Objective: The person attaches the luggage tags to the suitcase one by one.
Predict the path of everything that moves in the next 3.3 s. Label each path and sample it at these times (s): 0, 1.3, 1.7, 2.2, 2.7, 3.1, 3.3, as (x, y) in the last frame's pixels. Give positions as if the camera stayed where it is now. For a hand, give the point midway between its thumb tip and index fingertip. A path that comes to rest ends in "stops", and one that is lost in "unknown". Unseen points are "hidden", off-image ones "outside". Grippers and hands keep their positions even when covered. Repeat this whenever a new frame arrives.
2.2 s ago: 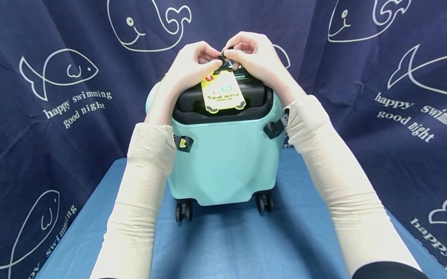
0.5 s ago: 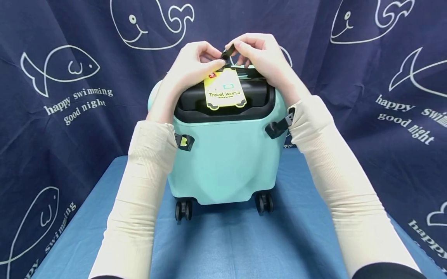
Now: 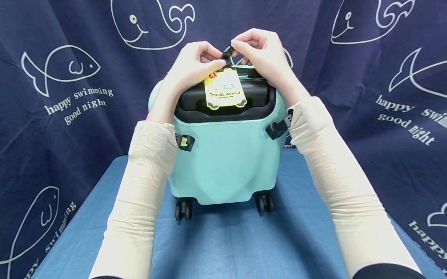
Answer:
right hand: (237, 44) (232, 51) (232, 52) (231, 53) (232, 53) (233, 55) (235, 56)

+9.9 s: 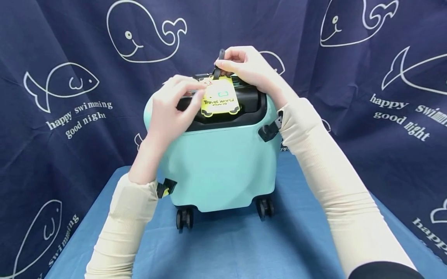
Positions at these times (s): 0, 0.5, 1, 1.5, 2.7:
left hand: (210, 89) (211, 108) (213, 101) (214, 106) (216, 107)

